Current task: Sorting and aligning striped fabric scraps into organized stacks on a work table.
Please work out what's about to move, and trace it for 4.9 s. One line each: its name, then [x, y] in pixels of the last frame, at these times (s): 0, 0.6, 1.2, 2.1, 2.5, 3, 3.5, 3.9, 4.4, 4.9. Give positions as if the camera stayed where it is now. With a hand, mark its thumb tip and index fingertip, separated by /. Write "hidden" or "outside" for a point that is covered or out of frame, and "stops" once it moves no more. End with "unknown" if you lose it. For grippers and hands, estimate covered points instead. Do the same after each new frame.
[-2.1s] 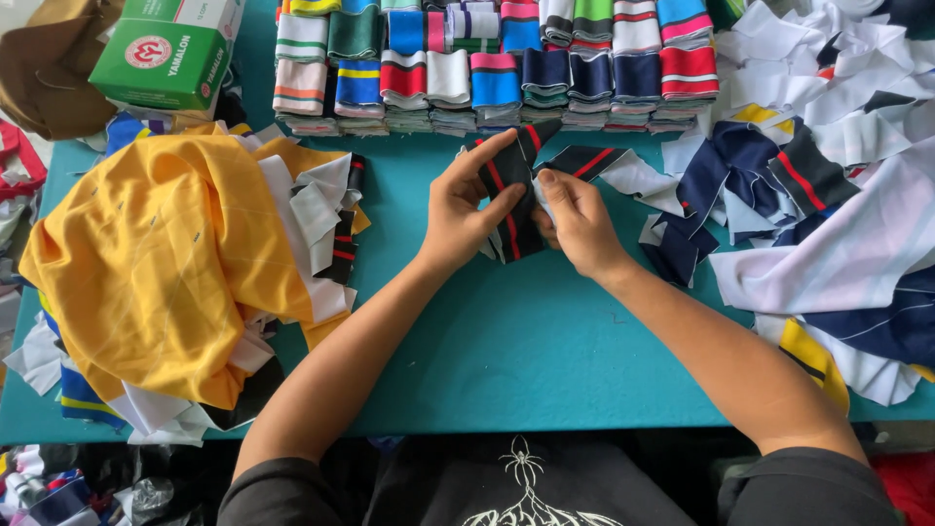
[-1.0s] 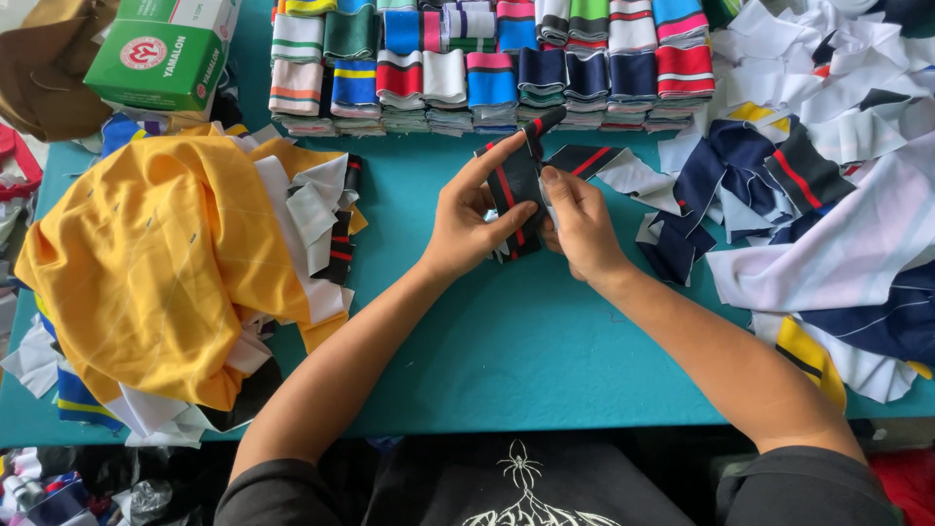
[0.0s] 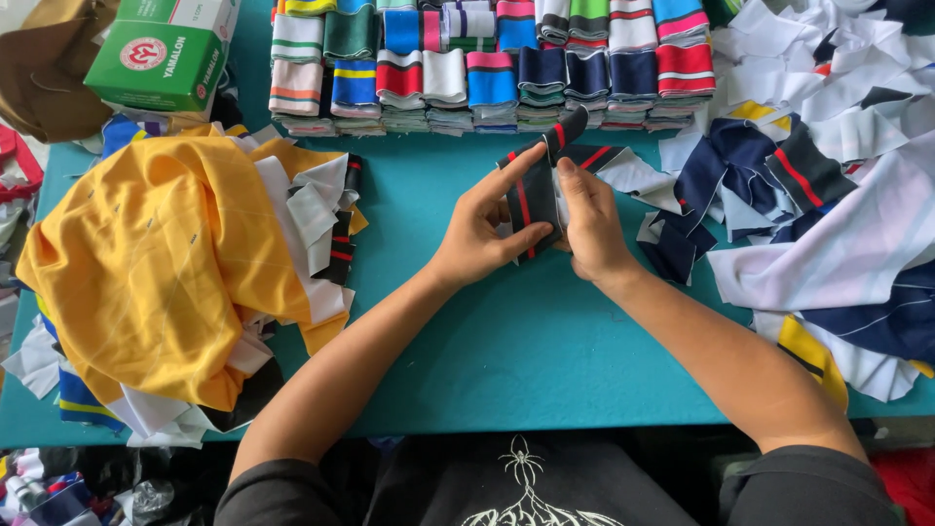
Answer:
dark gray fabric strip with red stripes: [535, 190] [518, 198] [510, 188] [513, 186] [513, 182] [512, 184] [520, 187] [527, 190] [531, 194] [533, 197]
white-wrapped thread snips: [560, 193] [544, 195] [539, 200] [542, 202] [542, 202] [543, 200] [547, 195] [551, 195] stops
left hand: [547, 227]/[535, 145] [523, 186]/[516, 144] [522, 191]/[513, 130] [534, 203]/[520, 131] [537, 205]/[518, 124] [539, 209]/[514, 121] [545, 222]/[523, 126] [551, 228]/[526, 127] [555, 235]/[533, 127] [561, 240]/[536, 126]
right hand: [559, 160]/[556, 204] [546, 173]/[535, 208] [540, 177]/[527, 215] [539, 173]/[538, 224] [543, 173]/[538, 218] [544, 172]/[544, 218] [546, 167]/[546, 211] [551, 169]/[555, 210] [555, 167]/[554, 210] [555, 165]/[548, 202]

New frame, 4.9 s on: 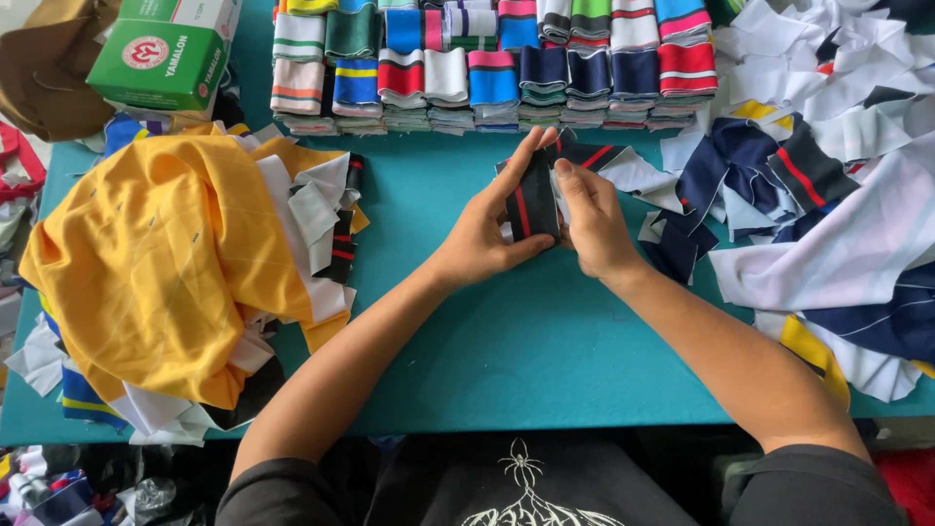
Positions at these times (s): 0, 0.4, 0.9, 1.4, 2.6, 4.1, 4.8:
dark gray fabric strip with red stripes: [535, 196] [536, 197] [536, 199] [537, 199] [539, 190] [536, 188] [832, 93]
white-wrapped thread snips: [560, 193] [561, 194] [563, 191] [564, 191] [584, 164] [564, 173] hidden
left hand: [563, 239]/[538, 125] [562, 242]/[539, 127] [558, 247]/[540, 130] [558, 250]/[542, 135] [526, 223]/[525, 200] [496, 182]/[511, 177] [521, 197]/[536, 198]
right hand: [557, 164]/[549, 201] [561, 160]/[555, 199] [562, 159]/[557, 204] [563, 158]/[552, 203] [578, 177]/[587, 162] [526, 215]/[522, 152] [895, 25]/[901, 80]

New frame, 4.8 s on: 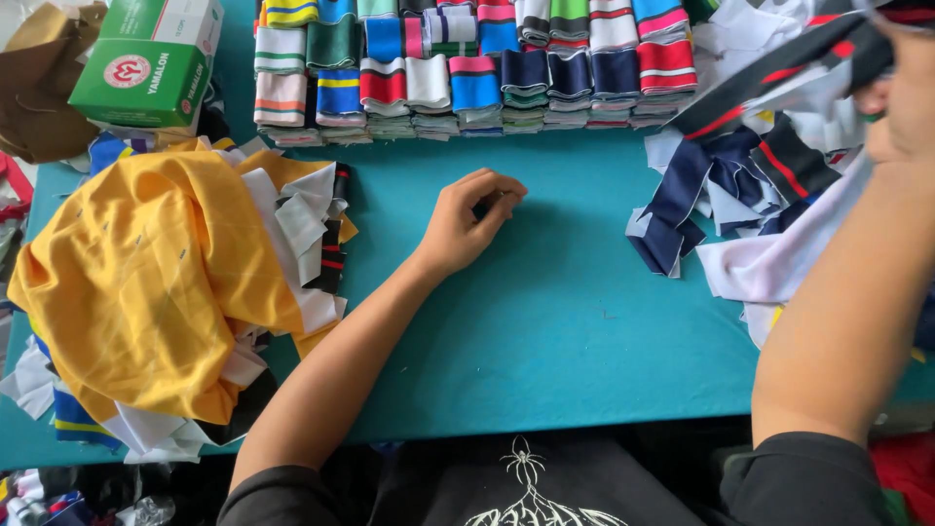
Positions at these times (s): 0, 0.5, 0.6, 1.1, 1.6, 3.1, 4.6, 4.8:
dark gray fabric strip with red stripes: [796, 76] [767, 138] stops
red, white and black striped fabric: [782, 248] [772, 208] [770, 199] [759, 152] [568, 231] [526, 181] [479, 183] [487, 167]
white-wrapped thread snips: hidden hidden hidden hidden hidden [662, 170] [598, 194] [653, 157]
left hand: [509, 197]/[524, 197] [516, 198]/[525, 201] [520, 203]/[526, 204] [538, 222]/[543, 174] [502, 208]/[522, 194] [451, 184]/[453, 166] [506, 216]/[485, 174] [498, 217]/[503, 207]

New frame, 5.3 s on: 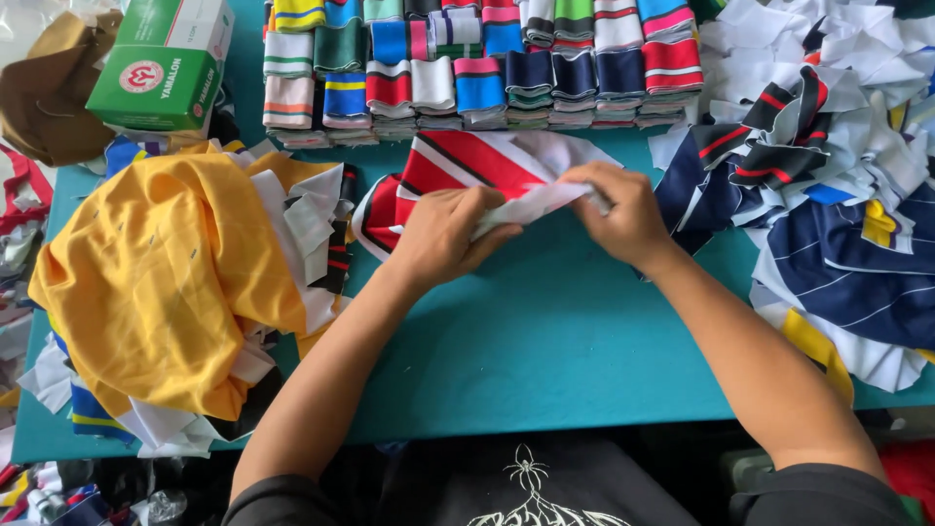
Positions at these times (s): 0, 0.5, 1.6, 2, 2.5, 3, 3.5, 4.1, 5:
red, white and black striped fabric: [489, 183] [519, 178] [574, 179] [541, 222] [526, 239] [549, 204] [555, 194] [559, 186] [559, 183]
white-wrapped thread snips: [598, 200] [660, 156] hidden hidden [600, 183] [698, 126] [748, 113] [804, 108] [826, 108]
left hand: [516, 229]/[505, 202] [472, 196]/[478, 234] [425, 178]/[441, 191] [534, 255]/[532, 185] [518, 220]/[489, 230] [467, 246]/[460, 231] [462, 240]/[459, 195] [398, 178]/[409, 189] [371, 141]/[381, 129]
right hand: [568, 188]/[557, 183] [623, 134]/[650, 170] [674, 112]/[632, 123] [599, 182]/[563, 202] [565, 210]/[551, 193] [639, 133]/[646, 111] [689, 98]/[699, 82] [764, 89]/[789, 84] [793, 84]/[814, 80]

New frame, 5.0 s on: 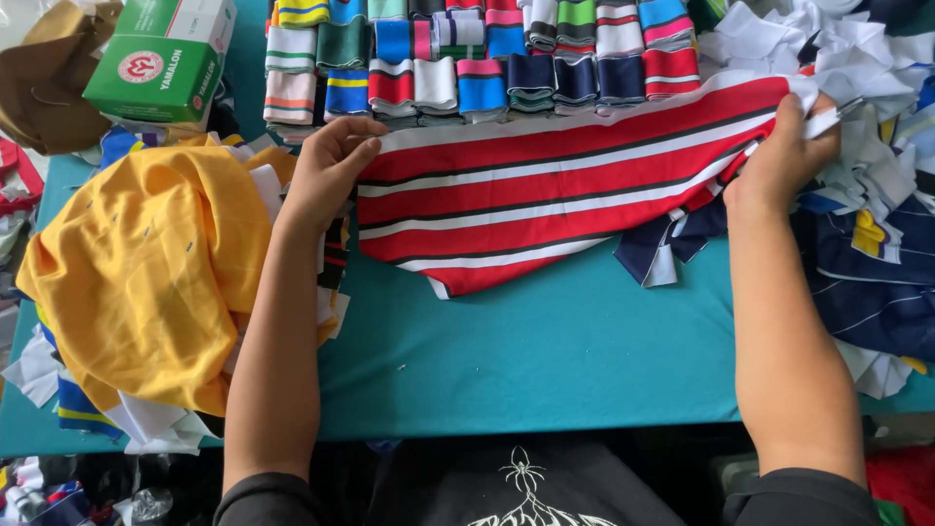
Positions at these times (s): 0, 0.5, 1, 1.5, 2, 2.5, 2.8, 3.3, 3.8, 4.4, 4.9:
red, white and black striped fabric: [562, 187] [562, 210] [511, 178] [528, 137] [567, 170] [526, 193] [524, 202] [547, 214] [519, 150] [529, 178] [527, 223]
white-wrapped thread snips: [825, 120] [715, 98] [588, 150] [700, 101] [661, 115] [634, 126] [593, 171] [629, 102] [644, 95] [677, 61] [618, 156]
left hand: [377, 141]/[386, 129] [497, 222]/[507, 125] [474, 80]/[485, 89] [430, 58]/[457, 84] [542, 184]/[551, 166] [519, 209]/[460, 236] [500, 251]/[481, 240] [469, 198]/[469, 222] [420, 94]/[438, 108] [433, 58]/[477, 88] [476, 191]/[464, 203]
right hand: [794, 95]/[813, 92] [650, 109]/[645, 103] [555, 210]/[521, 159] [645, 122]/[629, 107] [619, 134]/[629, 80] [594, 162]/[623, 149] [587, 209]/[608, 195] [583, 133]/[591, 113] [593, 133]/[605, 99] [617, 79]/[619, 33] [602, 206]/[626, 195]

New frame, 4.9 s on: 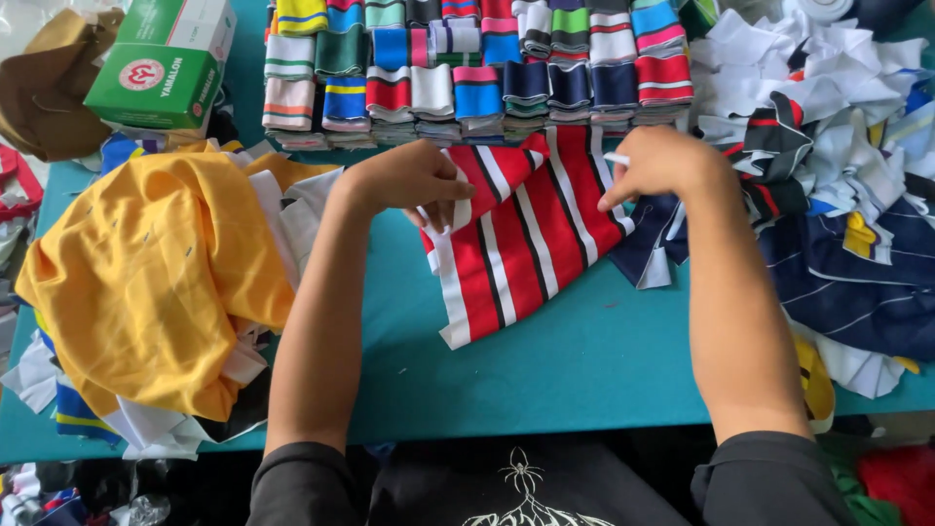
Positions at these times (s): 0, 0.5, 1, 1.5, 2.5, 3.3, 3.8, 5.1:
red, white and black striped fabric: [526, 226] [531, 234] [509, 214] [510, 199] [508, 192] [505, 196] [511, 192] [511, 190]
white-wrapped thread snips: [617, 159] [631, 152] [628, 187] [659, 137] [549, 196] [542, 212] stops
left hand: [475, 194]/[464, 207] [460, 231]/[479, 236] [474, 244]/[428, 263] [440, 171]/[423, 187] [497, 173]/[510, 154] [499, 177]/[500, 155] [503, 175]/[497, 156] [520, 190]/[519, 145]
right hand: [601, 209]/[624, 199] [617, 181]/[615, 184] [602, 218]/[614, 202] [613, 152]/[619, 141] [525, 207]/[525, 204] [538, 186]/[514, 200] [537, 207]/[517, 204] [537, 191]/[525, 207]

